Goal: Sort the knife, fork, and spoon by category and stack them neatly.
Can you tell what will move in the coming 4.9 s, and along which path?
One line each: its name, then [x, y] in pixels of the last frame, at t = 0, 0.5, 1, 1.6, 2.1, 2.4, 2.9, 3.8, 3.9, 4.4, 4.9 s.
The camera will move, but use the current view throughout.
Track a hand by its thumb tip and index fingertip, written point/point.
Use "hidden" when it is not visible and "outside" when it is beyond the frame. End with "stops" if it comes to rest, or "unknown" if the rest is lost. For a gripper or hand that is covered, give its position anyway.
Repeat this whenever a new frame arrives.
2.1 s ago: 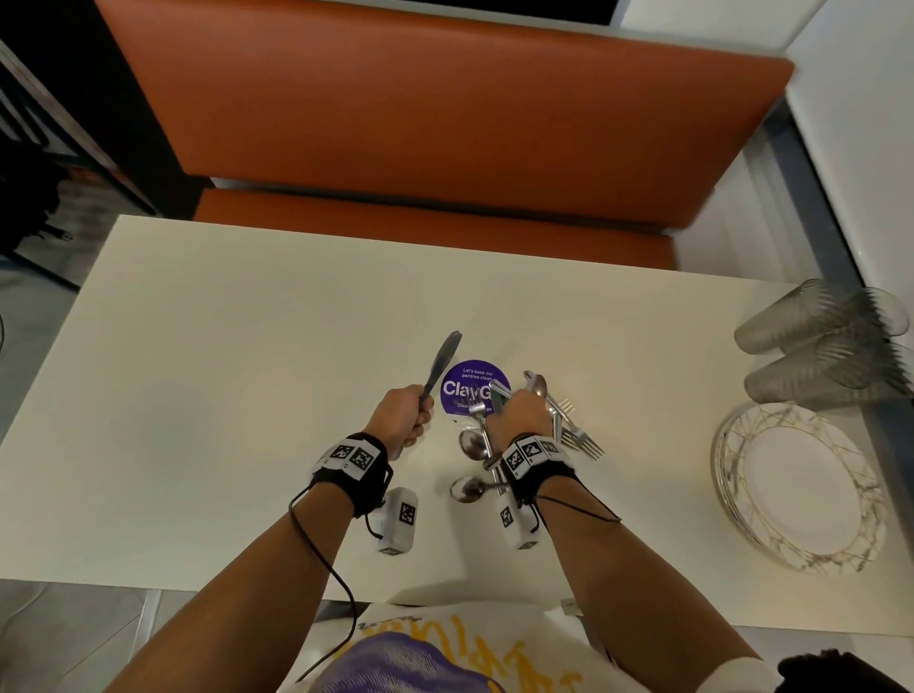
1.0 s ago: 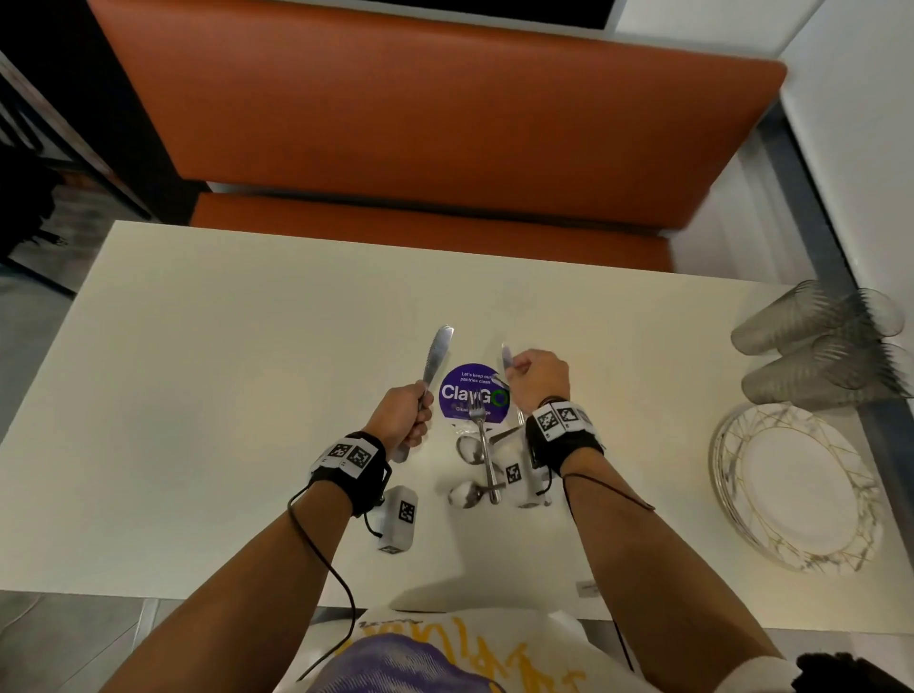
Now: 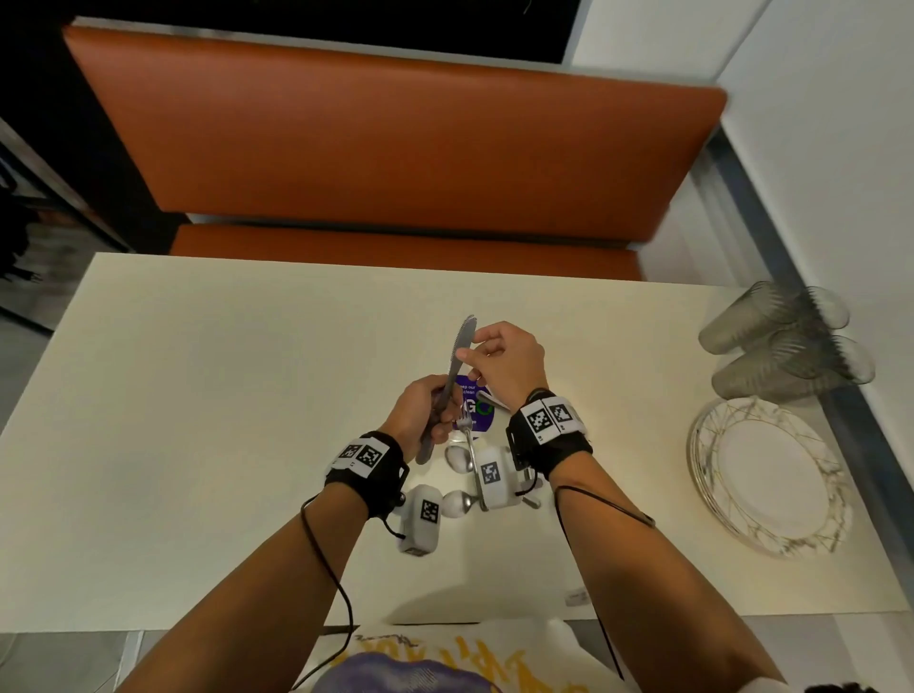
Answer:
steel table knives: [448, 386] [446, 393] [444, 374] [456, 356] [449, 374] [457, 377] [460, 377] [461, 378] [465, 379] [454, 382] [454, 382]
steel spoons: [466, 463] [466, 463] [466, 463] [466, 463] [466, 463] [466, 463] [466, 463] [466, 463] [466, 463] [466, 463] [497, 478]
left hand: [445, 383]/[456, 403] [443, 384]/[449, 406] [407, 409]/[415, 414] [412, 378]/[420, 368] [399, 385]/[406, 379] [418, 380]/[423, 377] [415, 378]/[418, 375] [414, 388]/[413, 369] [431, 392]/[426, 385] [474, 439]/[468, 429] [464, 458]/[450, 447]
right hand: [460, 350]/[476, 340] [484, 330]/[473, 331] [493, 322]/[480, 322] [517, 345]/[506, 340] [496, 367]/[489, 371] [507, 378]/[504, 377] [506, 389]/[503, 383] [518, 392]/[514, 381] [515, 401]/[514, 395] [563, 421]/[550, 419] [538, 436]/[527, 436]

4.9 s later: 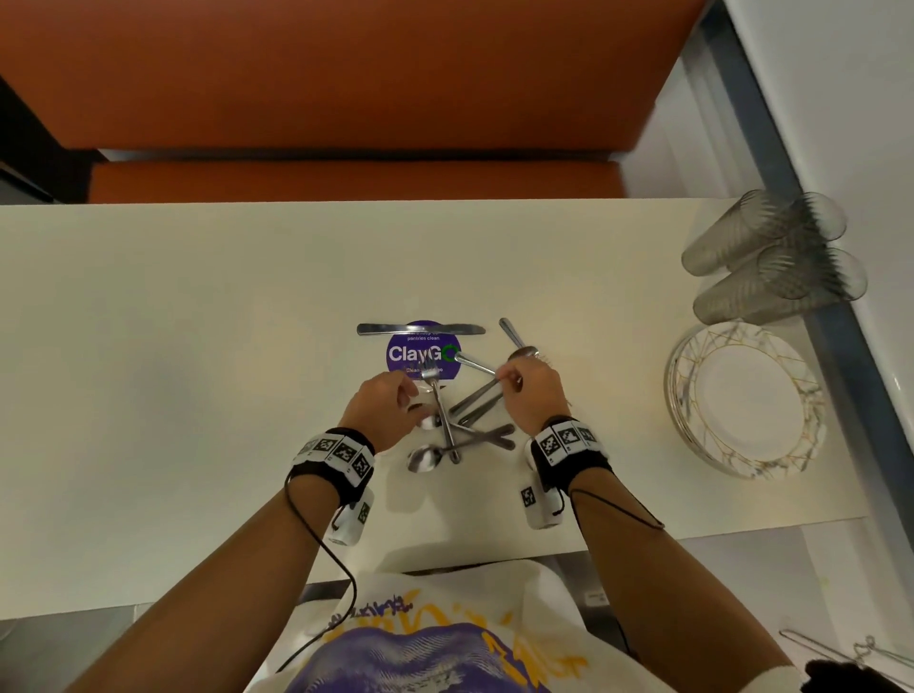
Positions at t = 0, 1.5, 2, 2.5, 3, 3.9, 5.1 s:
steel spoons: [464, 429] [342, 374] [350, 398] [392, 384] [425, 367] [419, 357] [444, 374]
steel spoon: [460, 447] [460, 447] [415, 465] [400, 390] hidden hidden hidden
steel spoon: [490, 386] [490, 386] [490, 386] [490, 386] [490, 386] [527, 374] [440, 412]
left hand: [430, 410]/[415, 399] [341, 340]/[355, 336] [359, 383]/[371, 375] [388, 361]/[418, 358] [412, 370]/[437, 386] [406, 361]/[427, 373] [443, 377]/[465, 383]
right hand: [508, 380]/[497, 381] [436, 423]/[433, 423] [402, 467]/[403, 462] [423, 341]/[428, 339] [451, 328]/[452, 323] [564, 345]/[564, 339] [490, 319]/[482, 315]

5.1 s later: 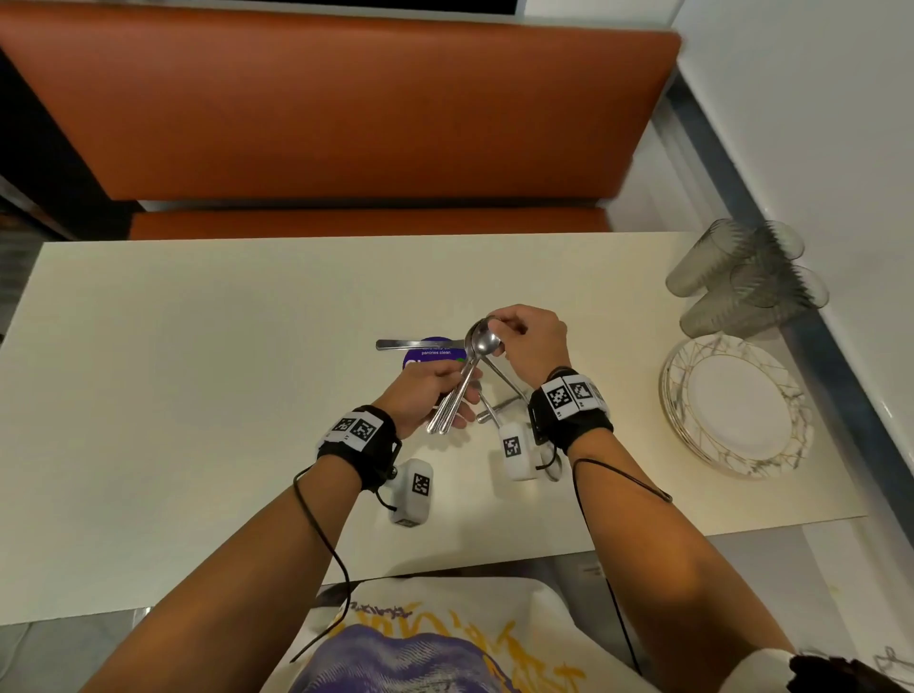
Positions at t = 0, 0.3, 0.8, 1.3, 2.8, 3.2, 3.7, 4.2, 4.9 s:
steel spoons: [457, 377] [471, 372] [482, 370] [483, 370] [441, 322] [441, 329] [443, 337] [439, 336] [474, 347]
steel spoon: hidden hidden [550, 429] [569, 416] hidden hidden hidden hidden hidden
steel fork: [508, 383] [508, 383] [508, 383] [508, 383] [508, 383] [508, 383] [508, 383] [508, 383] [492, 393]
left hand: [459, 374]/[478, 381] [460, 374]/[481, 387] [468, 386]/[480, 395] [465, 374]/[481, 389] [436, 338]/[451, 351] [414, 353]/[419, 348] [423, 365]/[425, 361] [421, 369]/[422, 360] [453, 384]/[452, 382]
right hand: [499, 324]/[491, 321] [509, 329]/[507, 327] [542, 455]/[563, 454] [586, 439]/[590, 445] [480, 308]/[476, 309] [481, 334]/[477, 335] [490, 355]/[485, 359] [485, 350]/[486, 351] [505, 403]/[502, 401]

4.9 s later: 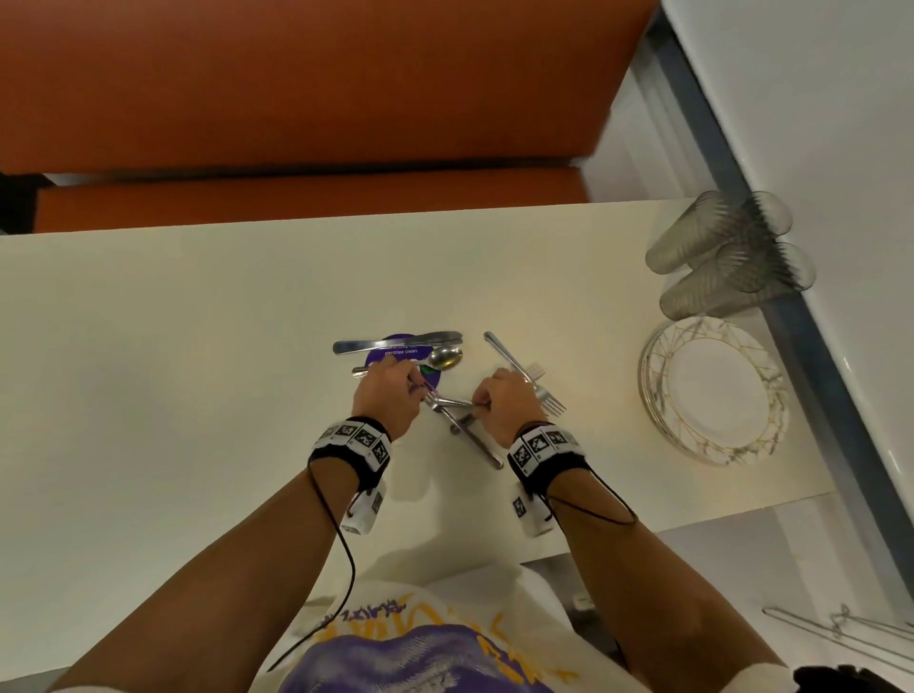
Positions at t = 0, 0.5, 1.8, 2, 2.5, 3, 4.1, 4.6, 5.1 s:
steel forks: [460, 426] [431, 387] [407, 369] [411, 374] [437, 392] [458, 355] [445, 357] [442, 349] [448, 380]
steel fork: [463, 404] [508, 386] [428, 373] hidden hidden hidden hidden hidden hidden
steel fork: [523, 372] [523, 372] [523, 372] [523, 372] [523, 372] [523, 372] [524, 377] [541, 365] [459, 382]
left hand: [420, 388]/[420, 387] [410, 328]/[423, 336] [407, 326]/[423, 333] [406, 336]/[424, 333] [445, 356]/[467, 358] [455, 348]/[471, 366] [445, 356]/[462, 365] [440, 351]/[461, 365] [449, 366]/[467, 386]
right hand: [478, 405]/[475, 402] [499, 372]/[504, 363] [438, 394]/[436, 388] [422, 411]/[422, 411] [455, 331]/[451, 330] [515, 306]/[512, 313] [534, 403]/[549, 404] [571, 369]/[564, 368] [477, 352]/[490, 337]

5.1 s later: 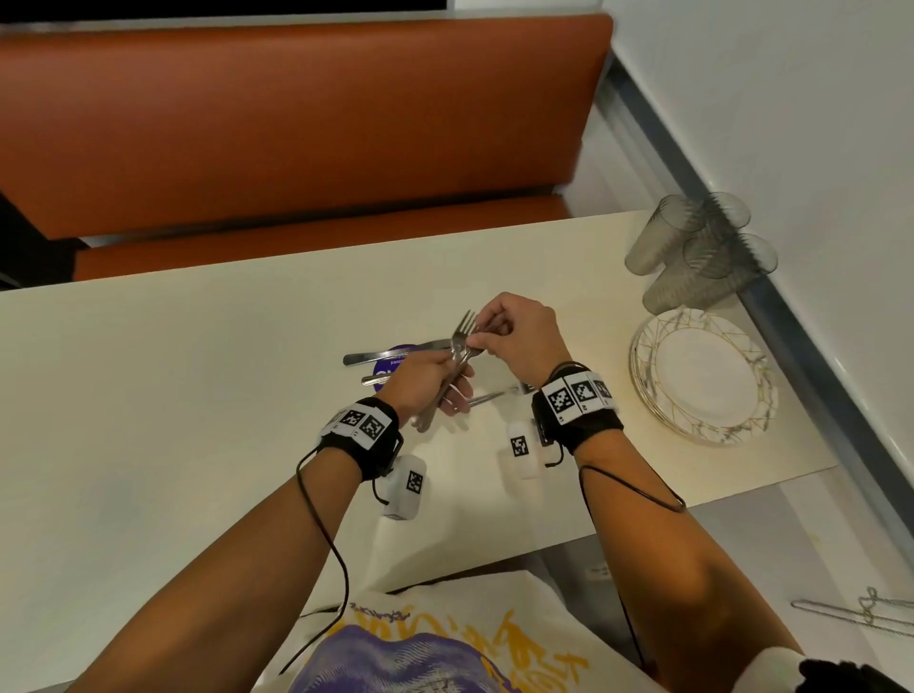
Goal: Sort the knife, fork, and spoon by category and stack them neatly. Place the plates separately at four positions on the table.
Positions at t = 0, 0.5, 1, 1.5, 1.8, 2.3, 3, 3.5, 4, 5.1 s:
steel forks: [448, 370] [450, 376] [457, 353] [453, 349] [433, 341] [442, 362] [426, 371] [418, 388] [417, 389] [438, 382]
steel fork: [491, 396] [491, 396] [491, 396] [498, 389] [476, 379] [448, 347] hidden hidden hidden hidden
left hand: [449, 360]/[467, 378] [450, 363]/[475, 380] [455, 359]/[465, 376] [448, 358]/[463, 369] [427, 352]/[441, 365] [446, 356]/[457, 377] [400, 392]/[398, 382] [384, 401]/[384, 392] [381, 401]/[383, 391] [607, 350]/[605, 348]
right hand: [472, 342]/[483, 328] [465, 340]/[478, 325] [512, 314]/[519, 319] [541, 378]/[543, 380] [516, 352]/[513, 352] [474, 320]/[476, 316] [478, 353]/[473, 354] [465, 377]/[459, 378] [467, 380]/[464, 378] [705, 355]/[691, 350]

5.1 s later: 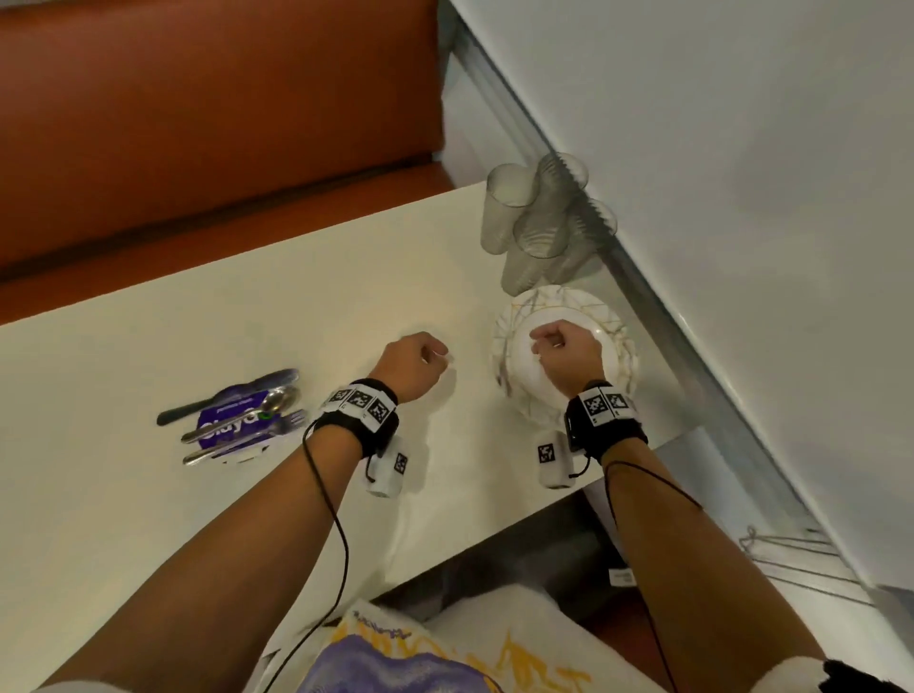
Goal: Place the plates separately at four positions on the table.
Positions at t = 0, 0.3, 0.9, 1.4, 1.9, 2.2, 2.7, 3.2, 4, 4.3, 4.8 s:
stack of marbled plates: [564, 357] [557, 356] [468, 376] [255, 378] [100, 396] [89, 407] [143, 391] [188, 392] [179, 465] [153, 502] [128, 514]
white marbled plate: hidden hidden hidden [261, 364] [325, 276] [356, 296] [353, 296] [349, 285] [342, 293] stops
white marbled plate: hidden hidden hidden hidden hidden hidden hidden hidden [383, 384] [436, 450] [437, 467]
left hand: [442, 358]/[444, 354] [515, 347]/[481, 339] [401, 330]/[395, 351] [129, 376]/[156, 393] outside outside [31, 422]/[47, 425] [79, 413]/[98, 414] [54, 473]/[82, 469] [37, 518]/[62, 506] outside/[15, 537]
right hand: [544, 345]/[530, 342] [605, 339]/[614, 318] [514, 350]/[534, 340] [323, 313]/[335, 301] [395, 273]/[396, 270] [415, 298]/[416, 300] [380, 347]/[384, 316] [371, 322]/[378, 298] [456, 381]/[463, 362] [507, 470]/[518, 454] [503, 499]/[517, 482]

